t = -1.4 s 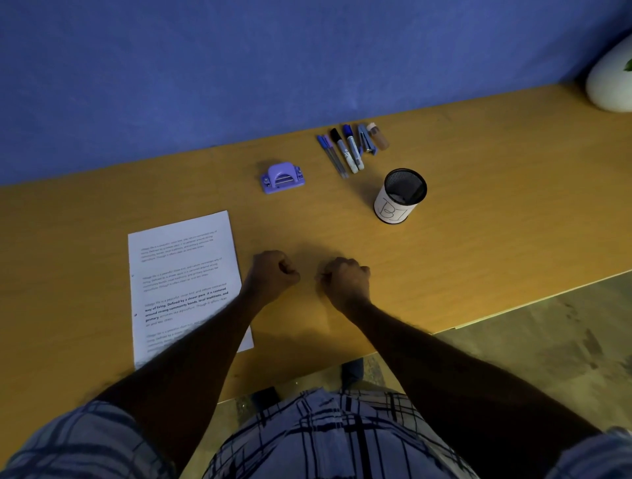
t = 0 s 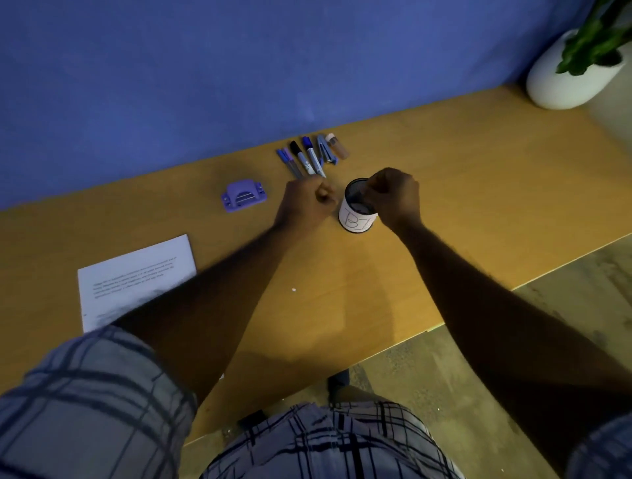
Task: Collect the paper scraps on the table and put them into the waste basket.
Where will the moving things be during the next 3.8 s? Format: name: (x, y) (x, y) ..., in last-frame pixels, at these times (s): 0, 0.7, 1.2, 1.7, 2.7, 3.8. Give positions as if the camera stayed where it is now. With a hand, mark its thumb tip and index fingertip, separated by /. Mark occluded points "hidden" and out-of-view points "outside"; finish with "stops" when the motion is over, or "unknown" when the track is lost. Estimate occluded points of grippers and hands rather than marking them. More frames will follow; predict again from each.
left hand: (331, 200)/(332, 191) (356, 183)/(357, 175) (305, 229)/(301, 240) (267, 271)/(263, 273) (279, 284)/(279, 283) (290, 289)/(289, 288)
right hand: (369, 193)/(368, 188) (391, 194)/(378, 188) (340, 237)/(340, 236) (293, 293)/(294, 288) (333, 257)/(330, 261) (353, 231)/(357, 244)

